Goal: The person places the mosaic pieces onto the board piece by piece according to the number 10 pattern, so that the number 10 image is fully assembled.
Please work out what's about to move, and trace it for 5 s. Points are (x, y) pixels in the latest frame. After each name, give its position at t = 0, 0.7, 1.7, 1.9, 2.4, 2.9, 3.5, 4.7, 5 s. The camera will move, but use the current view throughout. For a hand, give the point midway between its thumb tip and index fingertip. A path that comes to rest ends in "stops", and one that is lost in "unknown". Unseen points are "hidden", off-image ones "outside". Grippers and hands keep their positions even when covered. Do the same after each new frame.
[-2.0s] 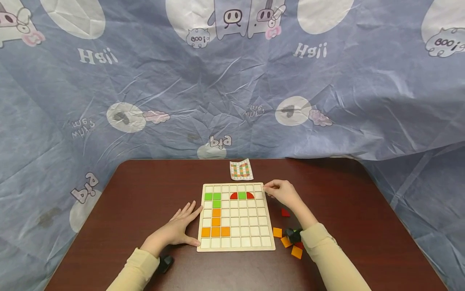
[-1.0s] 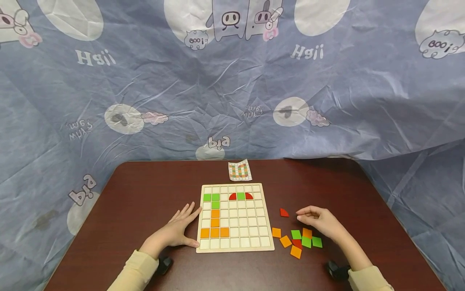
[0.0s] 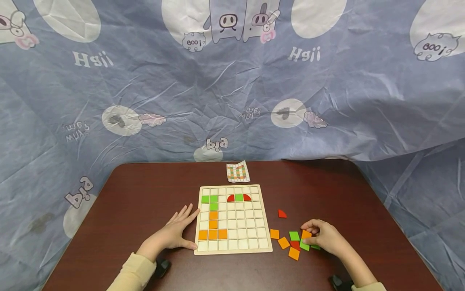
orange square tile: (307, 235) (303, 227) (264, 202) (259, 201) (252, 204) stops
right hand: (307, 237) (304, 230) (269, 202) (264, 201) (256, 202) (254, 204) (254, 204) (288, 210) (295, 220)

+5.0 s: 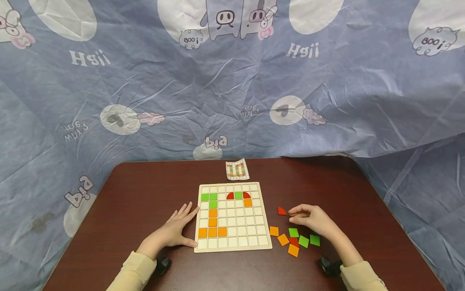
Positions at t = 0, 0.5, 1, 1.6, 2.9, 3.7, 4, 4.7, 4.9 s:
green square tile: (294, 232) (294, 232) (294, 232) (295, 230) (258, 207) (248, 210) stops
right hand: (294, 217) (297, 231) (297, 236) (298, 233) (263, 206) (252, 209) (253, 210) (258, 205) (267, 201)

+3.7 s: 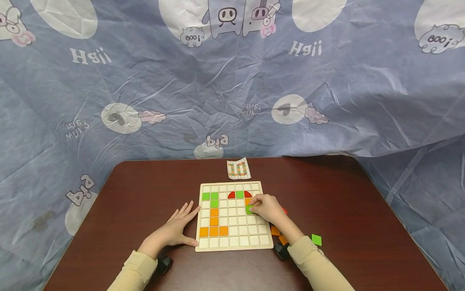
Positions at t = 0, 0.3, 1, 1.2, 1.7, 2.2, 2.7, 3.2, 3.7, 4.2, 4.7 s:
green square tile: (317, 240) (317, 240) (317, 240) (317, 240) (317, 240) (317, 240) (317, 240) (316, 239) (314, 234) (297, 225) (279, 221)
right hand: (254, 208) (255, 209) (259, 205) (269, 201) (288, 210) (310, 224) (317, 235) (318, 241) (316, 237) (300, 226) (285, 221)

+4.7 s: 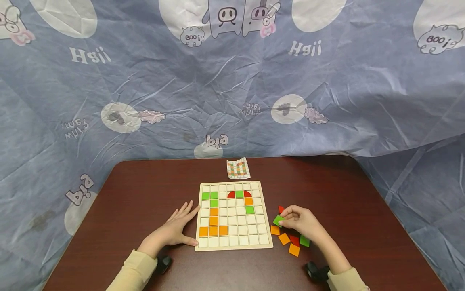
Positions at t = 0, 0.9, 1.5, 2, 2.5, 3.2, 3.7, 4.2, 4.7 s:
green square tile: (278, 221) (253, 217) stops
red quarter-circle tile: (281, 209) (281, 209) (281, 209) (281, 209) (282, 209) (282, 208) (282, 208) (278, 210) (259, 219)
right hand: (284, 221) (259, 215) (256, 217) (256, 218) (270, 209) (283, 208) (284, 211) (281, 213) (265, 219)

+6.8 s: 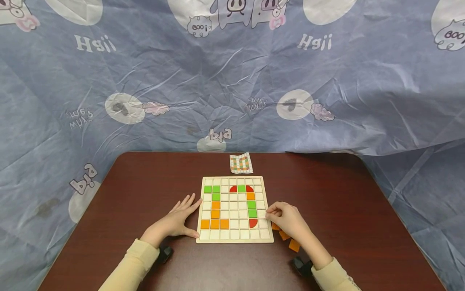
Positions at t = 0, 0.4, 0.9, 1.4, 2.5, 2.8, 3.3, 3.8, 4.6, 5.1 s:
green square tile: (306, 237) (306, 237) (306, 237) (306, 235) (264, 217) (250, 217) (245, 223) stops
right hand: (272, 216) (291, 216) (306, 232) (306, 235) (269, 216) (256, 217) (249, 222) (248, 222) (275, 203) (288, 217)

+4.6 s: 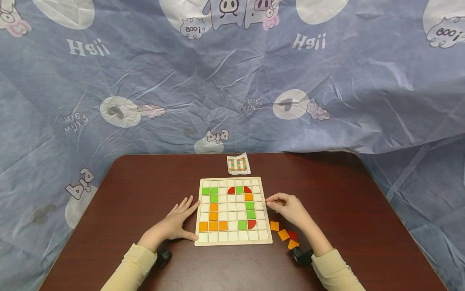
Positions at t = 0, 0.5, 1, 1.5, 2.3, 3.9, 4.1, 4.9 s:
red quarter-circle tile: (293, 236) (293, 236) (293, 236) (292, 234) (292, 236) (233, 222) stops
right hand: (272, 203) (286, 217) (293, 231) (294, 237) (295, 240) (237, 223) stops

